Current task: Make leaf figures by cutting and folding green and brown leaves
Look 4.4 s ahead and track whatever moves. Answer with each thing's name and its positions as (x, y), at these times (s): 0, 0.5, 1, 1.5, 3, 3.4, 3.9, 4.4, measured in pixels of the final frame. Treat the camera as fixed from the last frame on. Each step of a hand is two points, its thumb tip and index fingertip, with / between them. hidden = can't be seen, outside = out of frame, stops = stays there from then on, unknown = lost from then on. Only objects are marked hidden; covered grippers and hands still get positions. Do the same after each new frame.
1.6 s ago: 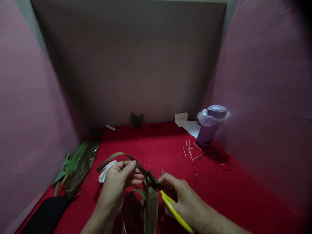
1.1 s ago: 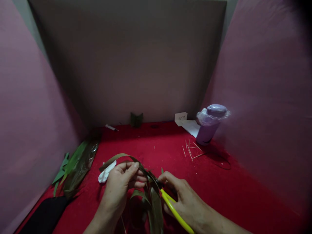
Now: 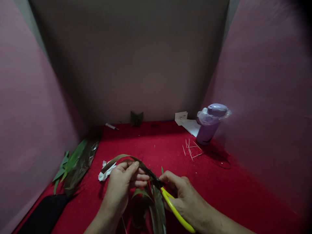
right hand: (156, 196)/(160, 194) (161, 197)/(160, 194) (163, 198)/(160, 193) (162, 197)/(161, 195) (159, 205)/(157, 194) (160, 205)/(157, 195) (159, 211)/(156, 195) (158, 209)/(153, 193)

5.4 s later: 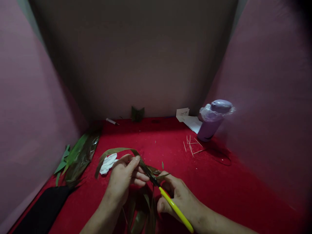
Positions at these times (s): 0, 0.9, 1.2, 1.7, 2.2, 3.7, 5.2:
long brown leaf: (142, 163) (139, 162) stops
left hand: (142, 157)/(140, 164) (137, 152)/(135, 153) (134, 151)/(133, 157) (134, 152)/(132, 161) (136, 151)/(133, 158) (137, 153)/(133, 157) (138, 153)/(138, 161)
right hand: (152, 207)/(149, 178) (152, 210)/(152, 188) (153, 212)/(151, 188) (158, 211)/(156, 195) (164, 199)/(157, 191) (161, 206)/(157, 193) (160, 205)/(158, 190)

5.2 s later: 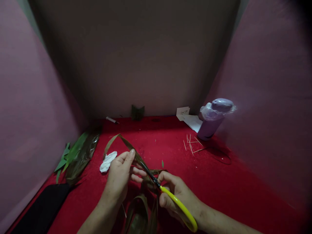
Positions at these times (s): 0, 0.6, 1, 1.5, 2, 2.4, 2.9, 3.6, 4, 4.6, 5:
left hand: (138, 151)/(138, 159) (139, 152)/(137, 160) (141, 152)/(140, 160) (140, 153)/(138, 161) (143, 152)/(139, 162) (143, 153)/(141, 162) (140, 152)/(138, 160) (143, 154)/(140, 163) (141, 153)/(139, 160) (142, 155)/(140, 161) (143, 155)/(140, 162)

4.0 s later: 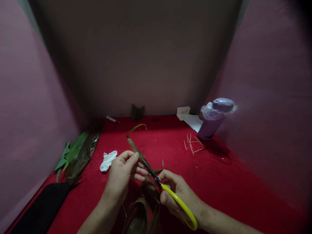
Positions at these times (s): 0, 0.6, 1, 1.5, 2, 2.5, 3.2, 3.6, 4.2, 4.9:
left hand: (141, 153)/(139, 160) (143, 154)/(140, 161) (143, 155)/(140, 161) (142, 154)/(140, 160) (143, 156)/(140, 161) (144, 156)/(141, 162) (145, 157)/(143, 163) (146, 158)/(143, 164) (147, 159)/(145, 166) (148, 160)/(146, 167)

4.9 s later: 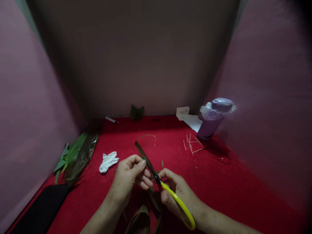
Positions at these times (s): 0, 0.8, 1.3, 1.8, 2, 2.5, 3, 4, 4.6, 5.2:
long brown leaf: (146, 160) (142, 161) (138, 158) (140, 157) (139, 157) (142, 159) (142, 158) (143, 159) stops
left hand: (148, 160)/(145, 167) (142, 154)/(141, 158) (136, 151)/(137, 158) (141, 154)/(139, 159) (140, 154)/(139, 160) (142, 155)/(140, 161) (142, 156)/(141, 161) (143, 157)/(141, 163) (145, 158)/(143, 164) (145, 159)/(143, 165)
right hand: (161, 196)/(158, 186) (158, 202)/(158, 188) (158, 202)/(158, 190) (160, 199)/(158, 189) (161, 200)/(157, 190) (161, 198)/(157, 189) (157, 199)/(159, 188) (159, 197)/(160, 187) (164, 197)/(157, 187) (162, 197)/(158, 187)

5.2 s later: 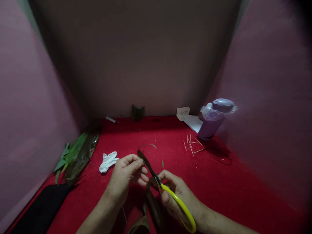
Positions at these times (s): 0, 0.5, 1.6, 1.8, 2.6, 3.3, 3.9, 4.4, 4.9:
long brown leaf: (145, 160) (145, 161) (140, 164) stops
left hand: (145, 159)/(143, 165) (144, 157)/(142, 157) (141, 153)/(145, 162) (141, 153)/(145, 163) (139, 152)/(140, 162) (141, 153)/(139, 165) stops
right hand: (162, 197)/(158, 187) (160, 198)/(159, 190) (162, 204)/(158, 194) (162, 204)/(158, 193) (156, 203)/(160, 189) (161, 203)/(158, 192) (155, 204)/(160, 190) (157, 201)/(160, 189) (164, 204)/(158, 190)

